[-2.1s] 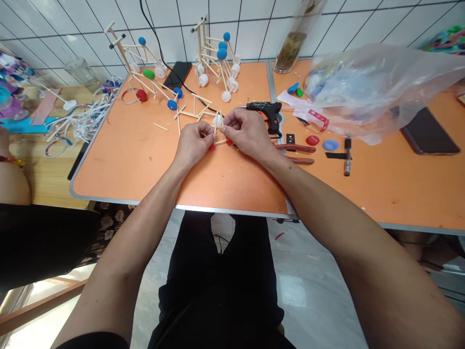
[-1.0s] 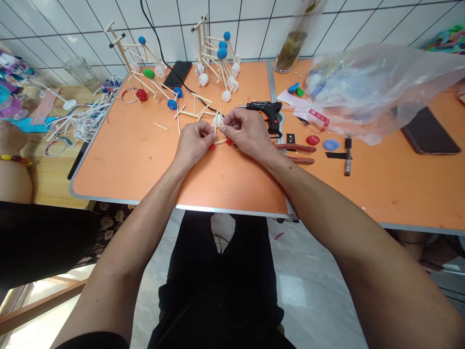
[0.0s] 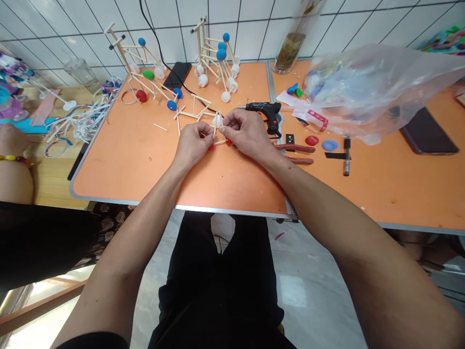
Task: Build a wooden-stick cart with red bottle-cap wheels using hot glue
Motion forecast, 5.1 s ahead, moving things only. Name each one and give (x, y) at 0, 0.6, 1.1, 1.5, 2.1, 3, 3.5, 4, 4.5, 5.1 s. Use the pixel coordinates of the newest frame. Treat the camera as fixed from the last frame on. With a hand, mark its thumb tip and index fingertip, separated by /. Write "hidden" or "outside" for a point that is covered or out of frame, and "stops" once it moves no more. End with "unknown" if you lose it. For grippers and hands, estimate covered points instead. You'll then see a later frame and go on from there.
wooden-stick cart frame with red bottle-cap wheels: (218, 132) (218, 132) (218, 132) (218, 132) (218, 132) (212, 125) (208, 116) (205, 117) (207, 119) (220, 92)
left hand: (212, 138)/(211, 139) (213, 138)/(212, 139) (215, 138)/(212, 139) (214, 139)/(212, 139) (214, 138)/(212, 139) (210, 134)/(208, 135) (208, 123)/(206, 127) (208, 119)/(203, 126) (210, 120)/(208, 125) (207, 80)/(206, 106)
right hand: (213, 130)/(223, 129) (213, 129)/(223, 129) (212, 130)/(223, 129) (212, 130)/(223, 129) (211, 130)/(223, 130) (224, 104)/(227, 111) (230, 113)/(228, 111) (211, 135)/(213, 130) (210, 136)/(211, 132) (220, 114)/(228, 112)

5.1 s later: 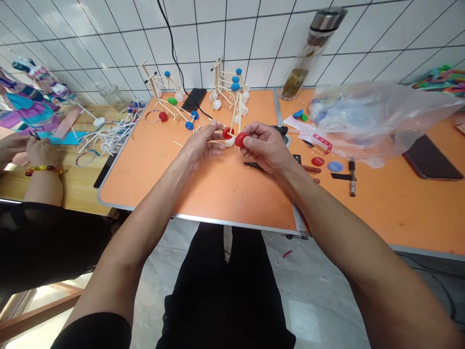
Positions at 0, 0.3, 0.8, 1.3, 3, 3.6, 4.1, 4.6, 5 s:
wooden-stick cart frame with red bottle-cap wheels: (237, 120) (238, 121) (234, 124) (229, 114) (216, 110) (224, 118) (230, 121) stops
left hand: (226, 110)/(222, 129) (230, 109)/(230, 130) (233, 131)/(228, 132) (228, 122)/(223, 124) (211, 116)/(209, 113) (223, 126)/(217, 125) (228, 130)/(221, 127) (229, 132)/(222, 127) (230, 134)/(221, 126)
right hand: (238, 140)/(243, 136) (241, 140)/(245, 137) (243, 133)/(244, 134) (229, 146)/(234, 131) (310, 294)/(317, 273) (253, 94)/(254, 88) (234, 130)/(236, 125) (233, 140)/(234, 133) (236, 140)/(237, 135)

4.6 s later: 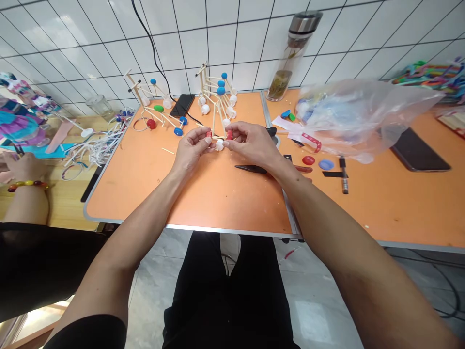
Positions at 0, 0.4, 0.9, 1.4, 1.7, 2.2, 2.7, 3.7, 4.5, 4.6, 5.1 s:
wooden-stick cart frame with red bottle-cap wheels: (219, 124) (219, 124) (219, 126) (214, 140) (215, 144) (217, 146) (221, 146) stops
left hand: (216, 137)/(209, 132) (218, 139)/(209, 131) (218, 138)/(210, 134) (220, 139)/(212, 137) (221, 139)/(213, 143) (224, 142)/(217, 146) (233, 144)/(221, 148) (229, 144)/(220, 147) stops
right hand: (221, 145)/(222, 137) (225, 144)/(226, 139) (224, 147)/(227, 142) (222, 153)/(222, 150) (225, 157)/(221, 152) (222, 149)/(219, 145) (219, 142)/(220, 144) stops

